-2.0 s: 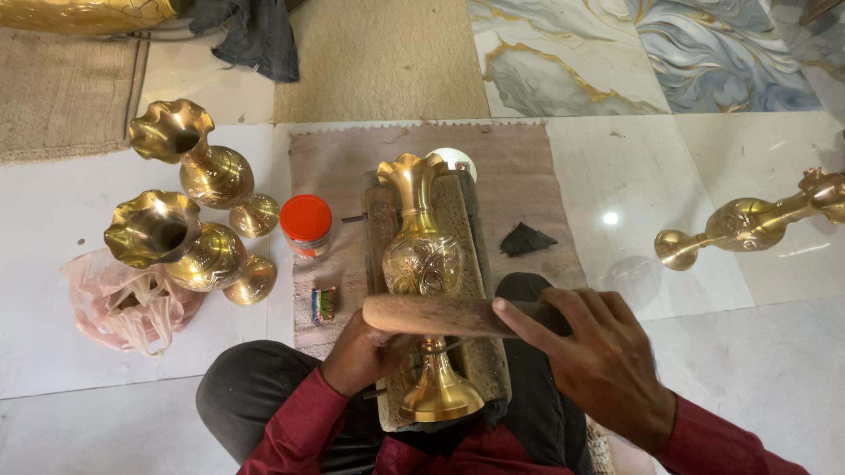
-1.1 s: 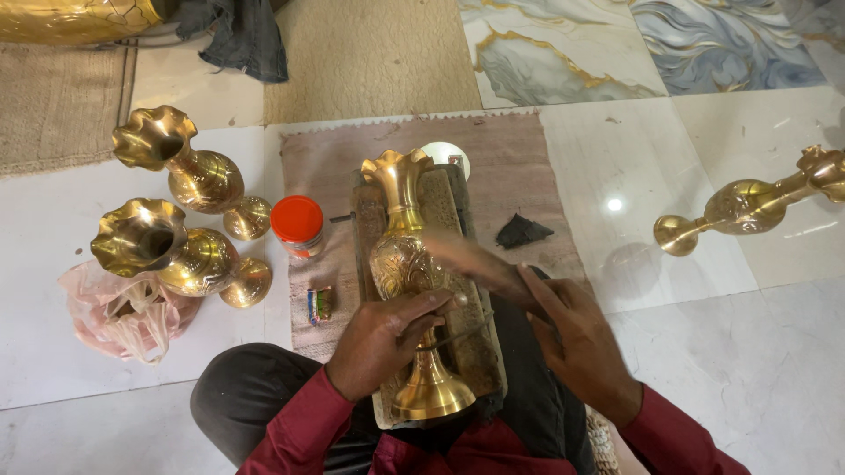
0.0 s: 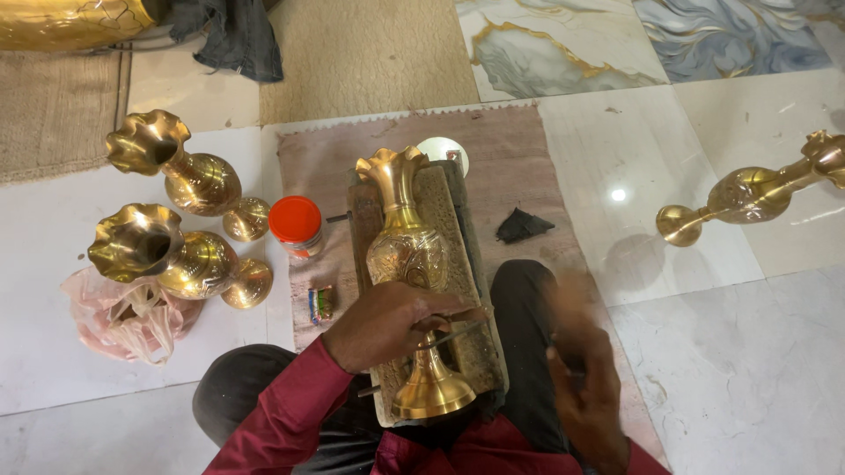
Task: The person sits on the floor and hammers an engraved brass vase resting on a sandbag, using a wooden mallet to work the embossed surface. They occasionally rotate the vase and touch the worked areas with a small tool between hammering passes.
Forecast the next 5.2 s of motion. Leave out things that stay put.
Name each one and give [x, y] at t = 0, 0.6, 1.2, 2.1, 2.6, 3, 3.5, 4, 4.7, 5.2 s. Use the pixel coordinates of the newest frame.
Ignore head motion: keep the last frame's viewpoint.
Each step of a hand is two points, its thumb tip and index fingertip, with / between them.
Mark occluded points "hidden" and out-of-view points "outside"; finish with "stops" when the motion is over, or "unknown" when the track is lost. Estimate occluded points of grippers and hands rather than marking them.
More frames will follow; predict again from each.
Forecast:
wooden mallet: [570, 323] [500, 282] [536, 270] [505, 281] [523, 283] [502, 294] [495, 290] [488, 292] [478, 281] [457, 298]
small engraving chisel: [454, 318] [432, 307] [437, 304] [437, 305] [442, 305] [437, 309] [392, 301] [398, 316] [393, 320] hidden
left hand: [438, 324]/[471, 306] [437, 318]/[455, 280] [441, 319]/[457, 284] [446, 319]/[466, 285] [442, 320]/[462, 291] [441, 325]/[469, 293] [415, 310]/[427, 280] [416, 326]/[424, 294] [407, 326]/[423, 299] [406, 326]/[420, 309]
right hand: [552, 358]/[559, 313] [532, 331]/[529, 277] [553, 323]/[561, 265] [555, 329]/[548, 283] [551, 329]/[559, 277] [548, 332]/[540, 296] [538, 342]/[529, 291] [553, 324]/[526, 279] [533, 323]/[518, 263] [533, 320]/[507, 277]

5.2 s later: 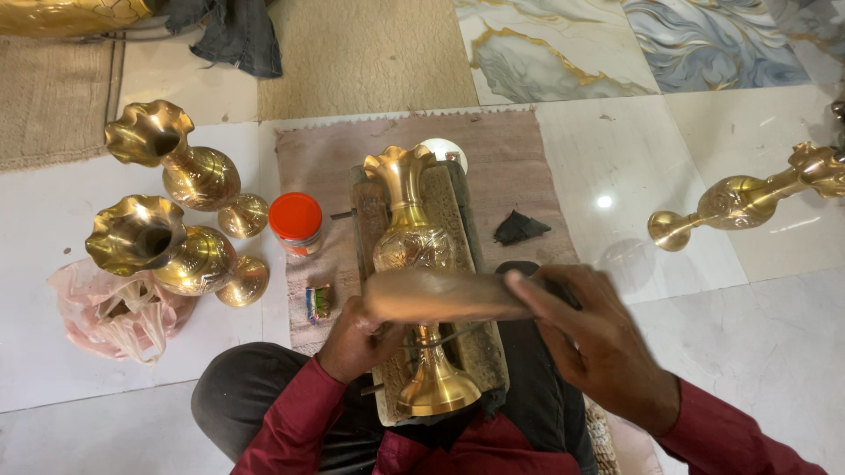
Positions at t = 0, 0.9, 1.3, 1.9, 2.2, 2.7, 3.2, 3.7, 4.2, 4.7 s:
wooden mallet: [462, 297] [481, 301] [476, 302] [511, 321] [488, 275] [435, 121] [351, 140] [432, 182] [487, 277] [479, 301]
small engraving chisel: hidden hidden hidden [394, 325] [374, 304] [369, 352] [362, 346] [390, 321] [408, 317] hidden
left hand: [405, 326]/[419, 309] [410, 327]/[427, 305] [406, 331]/[425, 312] [405, 330]/[428, 308] [386, 302]/[382, 296] [386, 353]/[349, 340] [374, 346]/[342, 333] [410, 327]/[414, 305] [420, 325]/[434, 296] [421, 326]/[438, 305]
right hand: [536, 320]/[514, 276] [539, 327]/[525, 276] [544, 322]/[526, 285] [547, 331]/[548, 289] [533, 310]/[536, 256] [414, 164]/[418, 160] [382, 174]/[401, 157] [444, 224]/[457, 181] [532, 311]/[521, 261] [543, 321]/[521, 284]

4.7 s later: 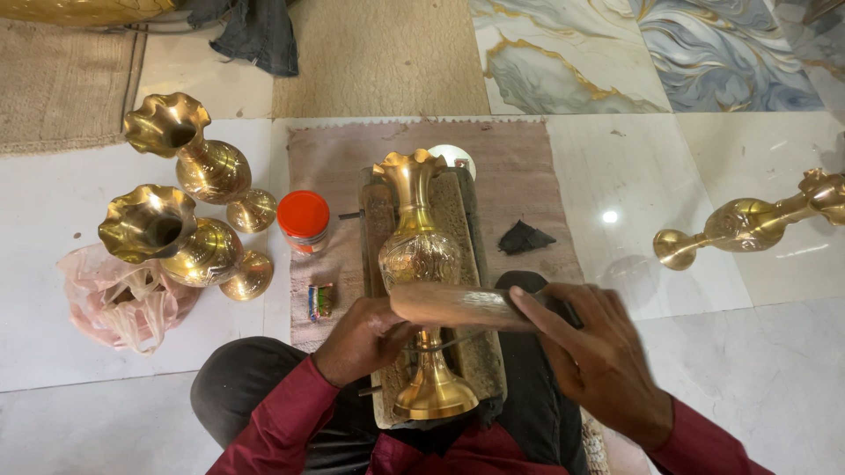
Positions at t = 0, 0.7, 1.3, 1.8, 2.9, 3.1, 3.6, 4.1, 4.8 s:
wooden mallet: [481, 309] [491, 310] [495, 288] [481, 279] [476, 288] [471, 295] [478, 294] [489, 297] [484, 296]
right hand: [544, 332]/[523, 293] [546, 334]/[530, 298] [543, 334]/[535, 280] [533, 318]/[518, 269] [547, 313]/[519, 279] [548, 313]/[513, 282] [543, 317]/[523, 282] [544, 324]/[535, 279] [551, 326]/[525, 287]

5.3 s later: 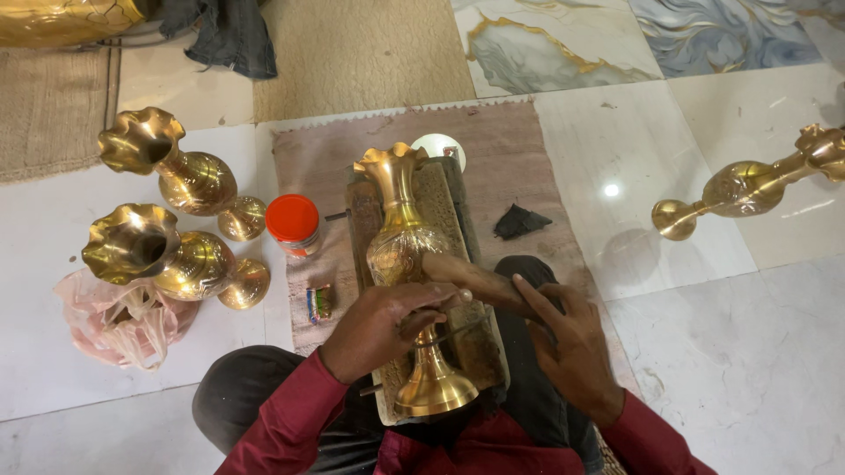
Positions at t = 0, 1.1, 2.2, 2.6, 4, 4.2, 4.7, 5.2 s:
wooden mallet: [488, 286] [565, 313] [561, 281] [541, 284] [584, 285] [590, 291] [598, 298] [500, 288]
small engraving chisel: [438, 305] [468, 310] [458, 298] [456, 296] [464, 299] [464, 301] [463, 305] [335, 281]
left hand: [440, 321]/[458, 292] [439, 323]/[479, 298] [447, 317]/[468, 281] [446, 312]/[473, 275] [439, 316]/[479, 283] [439, 319]/[477, 284] [441, 324]/[479, 286] [352, 295]/[332, 268]
right hand: [532, 326]/[519, 278] [551, 345]/[571, 305] [556, 321]/[567, 268] [559, 322]/[562, 274] [564, 332]/[583, 284] [568, 331]/[589, 286] [571, 333]/[603, 292] [522, 327]/[521, 278]

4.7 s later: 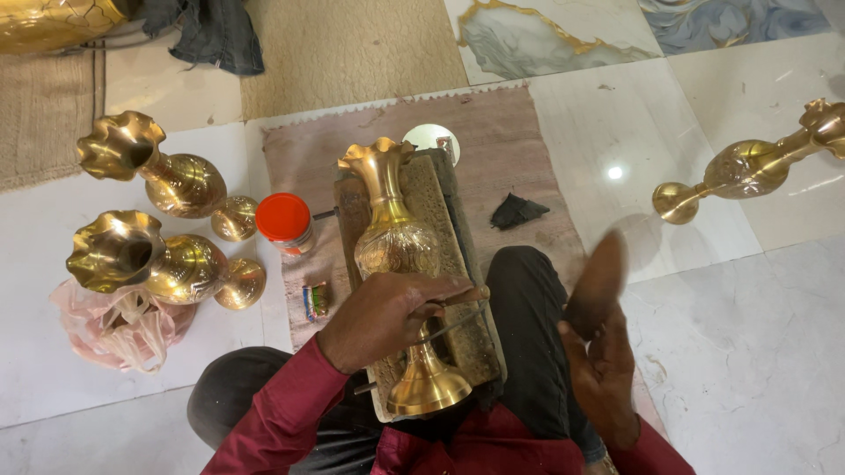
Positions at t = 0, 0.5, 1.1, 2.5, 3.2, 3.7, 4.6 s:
wooden mallet: [595, 288] [495, 281] [453, 207] [545, 219] [521, 254] [521, 259] [549, 237]
small engraving chisel: [457, 300] [327, 280] [344, 337] [436, 292] [440, 287] [434, 292] [428, 295]
left hand: [435, 319]/[472, 280] [345, 293]/[324, 267] [359, 344]/[330, 314] [438, 311]/[449, 275] [441, 308]/[446, 275] [430, 305]/[445, 275] [433, 313]/[440, 274]
right hand: [569, 323]/[600, 281] [519, 319]/[517, 270] [448, 231]/[468, 225] [549, 271]/[550, 212] [563, 280]/[549, 232] [569, 281]/[556, 230] [573, 275]/[554, 223]

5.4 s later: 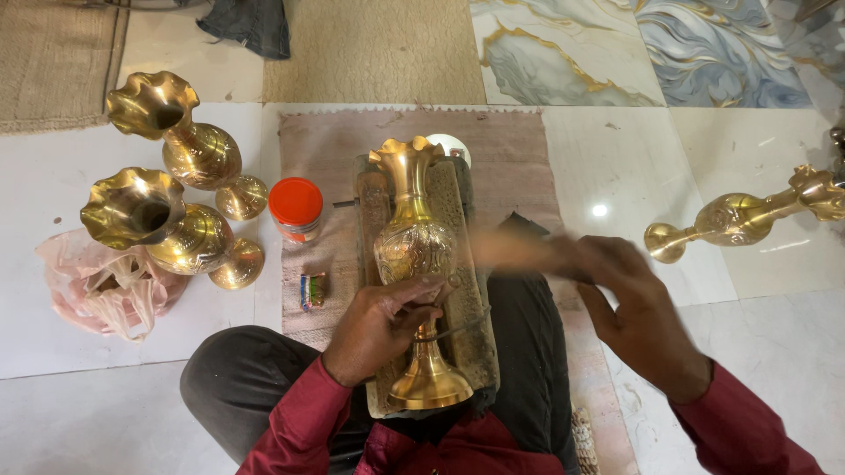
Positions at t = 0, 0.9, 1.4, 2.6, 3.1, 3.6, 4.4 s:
wooden mallet: [544, 256] [549, 240] [548, 231] [503, 232] [478, 238] [493, 229] [368, 155]
small engraving chisel: [433, 293] [421, 297] [413, 301] [396, 306] [391, 312] [377, 300] [360, 331]
left hand: [433, 316]/[445, 277] [433, 317]/[440, 278] [426, 319]/[437, 283] [419, 317]/[421, 289] [415, 319]/[417, 305] [393, 300]/[381, 288] [378, 333]/[344, 319]
right hand: [576, 286]/[569, 231] [572, 285]/[554, 234] [574, 280]/[554, 224] [556, 268]/[522, 214] [558, 262]/[514, 211] [554, 257]/[532, 205] [390, 164]/[394, 149]

